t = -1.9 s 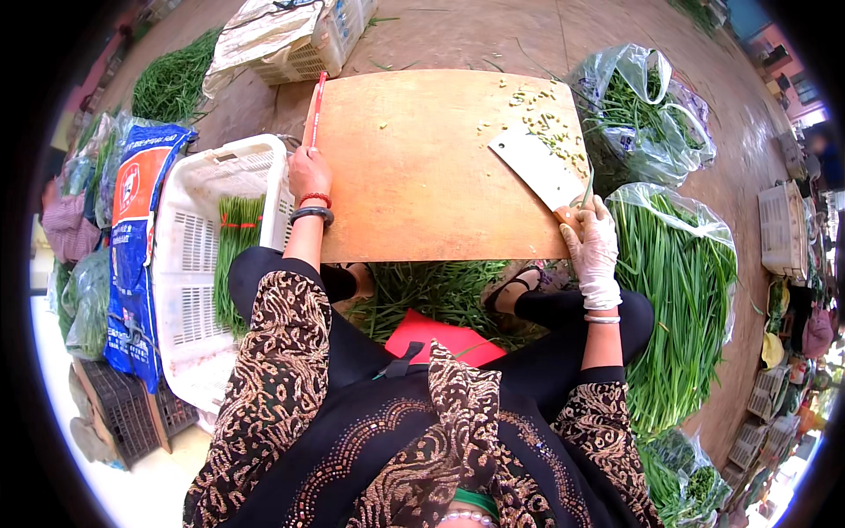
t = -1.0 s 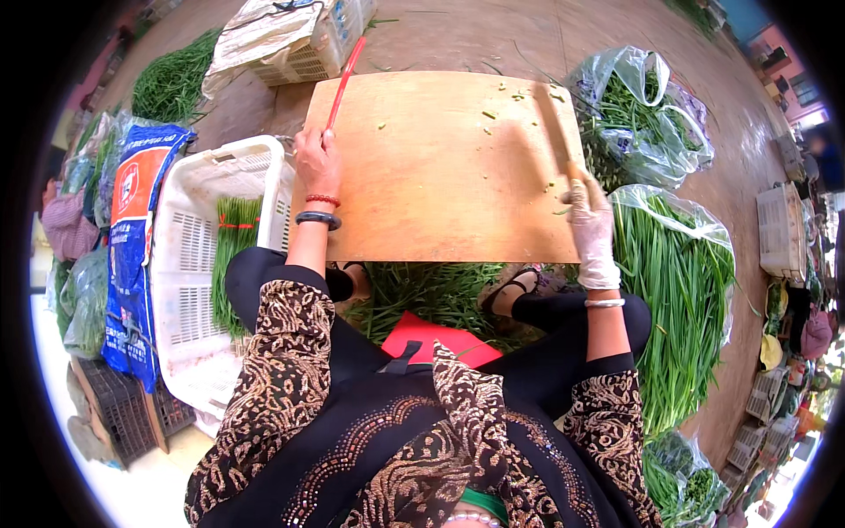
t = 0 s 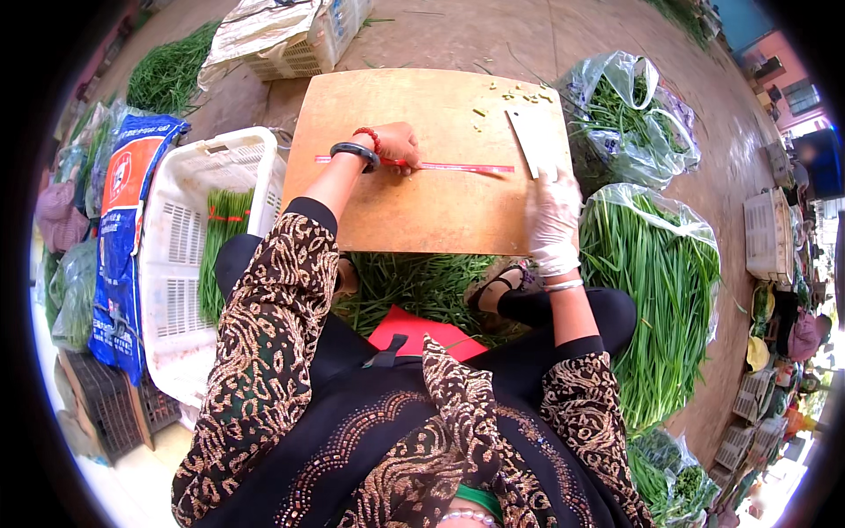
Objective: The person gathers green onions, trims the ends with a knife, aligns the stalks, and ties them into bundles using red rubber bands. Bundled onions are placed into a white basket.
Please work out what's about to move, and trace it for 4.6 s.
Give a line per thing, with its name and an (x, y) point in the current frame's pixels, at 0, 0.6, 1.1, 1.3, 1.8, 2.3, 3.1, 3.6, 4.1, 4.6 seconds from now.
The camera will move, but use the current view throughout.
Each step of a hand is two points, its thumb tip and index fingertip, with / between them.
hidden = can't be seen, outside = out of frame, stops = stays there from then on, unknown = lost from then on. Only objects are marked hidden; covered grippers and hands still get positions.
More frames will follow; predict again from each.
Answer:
red tie strip: (420, 165) (434, 164) stops
bunch of green onions: hidden hidden hidden hidden (632, 250) (621, 274) (636, 286) (671, 296) (671, 325) (632, 342)
large clear plastic bag of green onions: (654, 293) (654, 293) (646, 292) (654, 286) (660, 290) (670, 291) (663, 292) (671, 301) (666, 328) (666, 328)
left hand: (418, 165)/(412, 168) (425, 184)/(420, 147) (602, 214)/(601, 198) (634, 215)/(633, 185) (654, 166)/(650, 173) (687, 162)/(685, 167) (680, 146)/(681, 150) (680, 239)/(670, 228) (692, 343)/(695, 290) (657, 339)/(661, 341)
right hand: (532, 187)/(538, 166) (449, 194)/(465, 159) (670, 233)/(667, 234) (674, 209)/(676, 203) (642, 212)/(655, 223) (618, 233)/(644, 209) (651, 233)/(662, 217) (696, 257)/(697, 247) (709, 270)/(713, 259) (713, 257)/(684, 247)

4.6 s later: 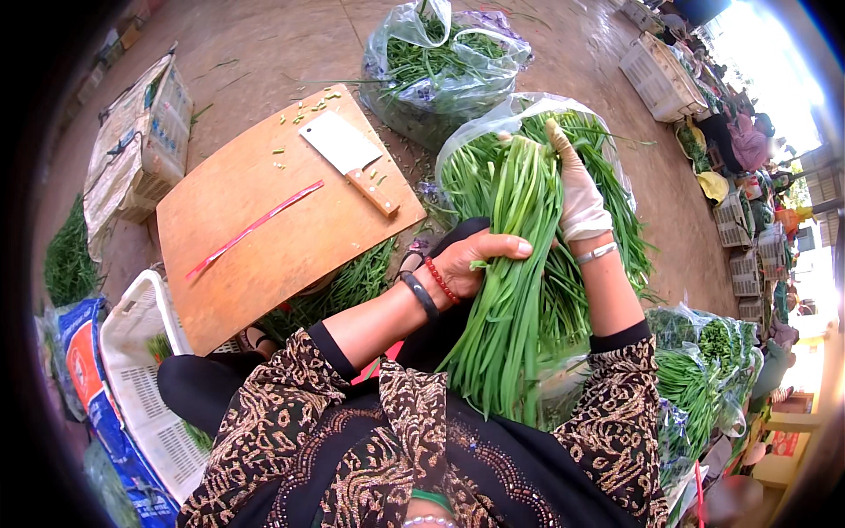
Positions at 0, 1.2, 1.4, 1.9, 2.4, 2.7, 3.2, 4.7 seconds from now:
bunch of green onions: (512, 264) (428, 259) (422, 271) (415, 276) (368, 279) (341, 280) (268, 280) (345, 318)
left hand: (529, 247)/(550, 242) (461, 257)/(450, 220) (422, 272)/(423, 205) (371, 241)/(379, 191) (367, 254)/(401, 225) (319, 230)/(352, 212) (194, 225)/(222, 209) (359, 374)/(375, 332)
right hand: (552, 124)/(514, 137) (433, 203)/(429, 170) (456, 204)/(442, 169) (444, 215)/(423, 173) (376, 196)/(380, 176) (346, 273)/(343, 237) (413, 369)/(407, 351) (408, 261)/(342, 207)

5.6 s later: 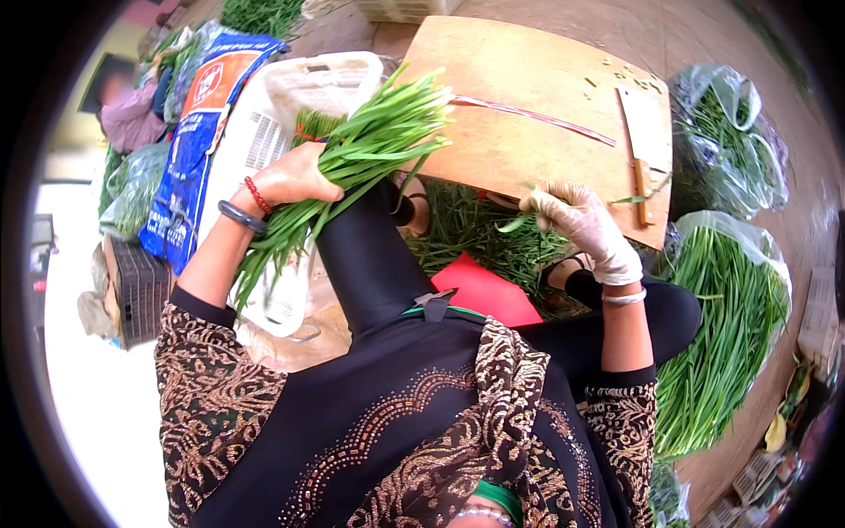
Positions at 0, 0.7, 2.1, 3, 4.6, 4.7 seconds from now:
bunch of green onions: (354, 158) (343, 175) (345, 105) (338, 151) (298, 193) (299, 192)
left hand: (338, 197)/(352, 170) (320, 209)/(325, 176) (358, 149)/(361, 88) (272, 96)/(297, 63) (237, 174)/(252, 155) (236, 174)/(252, 154)
right hand: (539, 188)/(531, 199) (520, 278)/(515, 252) (382, 181)/(378, 139) (391, 197)/(388, 175) (376, 150)/(370, 147) (376, 147)/(371, 145)

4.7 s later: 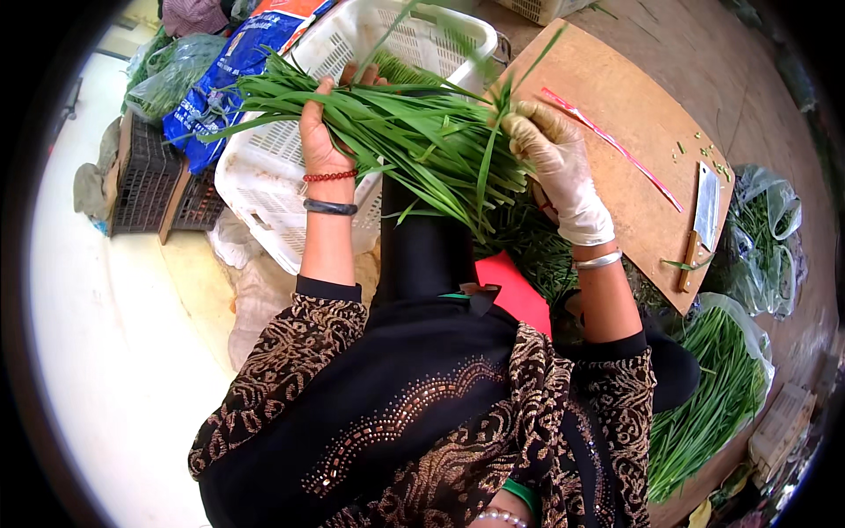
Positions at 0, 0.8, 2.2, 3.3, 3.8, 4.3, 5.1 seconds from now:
bunch of green onions: (389, 129) (389, 124) (411, 139) (406, 143) (413, 130) (414, 130) (424, 134)
left hand: (328, 82)/(354, 68) (342, 73)/(349, 73) (334, 81)/(339, 82) (325, 94)/(340, 81) (333, 80)/(344, 69) (335, 86)/(347, 77) (338, 93)/(358, 78)
right hand: (507, 123)/(497, 118) (457, 150)/(456, 127) (540, 250)/(552, 247) (488, 181)/(501, 130) (511, 101)/(519, 97) (457, 206)/(448, 189) (464, 206)/(453, 182)

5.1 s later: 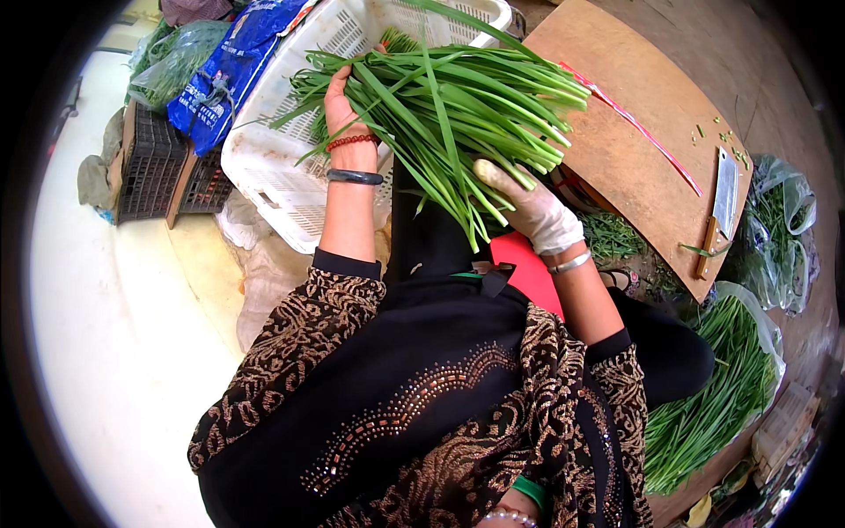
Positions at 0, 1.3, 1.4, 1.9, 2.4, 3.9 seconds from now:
right hand: (479, 180)/(467, 156) (558, 280)/(563, 267) (558, 263)/(561, 248) (479, 209)/(472, 194) (511, 221)/(503, 222) (529, 238)/(526, 231)

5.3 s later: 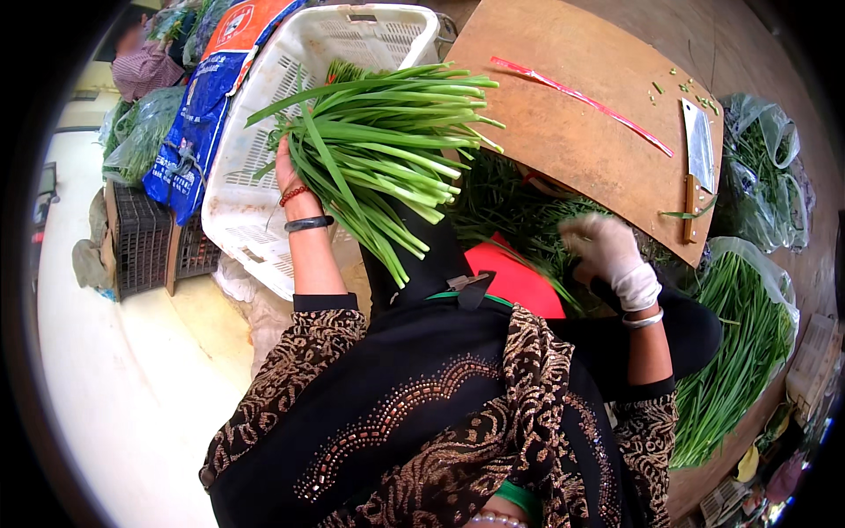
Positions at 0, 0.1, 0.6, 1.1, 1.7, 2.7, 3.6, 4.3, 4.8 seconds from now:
bunch of green onions: (372, 143) (372, 141) (370, 142) (376, 143) (378, 144) (366, 156) (620, 138) (535, 131) (639, 91)
left hand: (287, 128)/(304, 117) (286, 127)/(304, 116) (288, 128)/(303, 109) (287, 130)/(302, 111) (283, 125)/(304, 106) (259, 117)/(267, 119) (517, 72)/(520, 110) (543, 136)/(572, 135) (621, 170)/(638, 111)
right hand: (569, 238)/(568, 233) (546, 183)/(542, 172) (438, 126)/(433, 119) (546, 194)/(543, 185) (555, 243)/(562, 240) (554, 262)/(554, 239) (645, 87)/(606, 73) (653, 143)/(628, 130) (598, 108)/(597, 86)

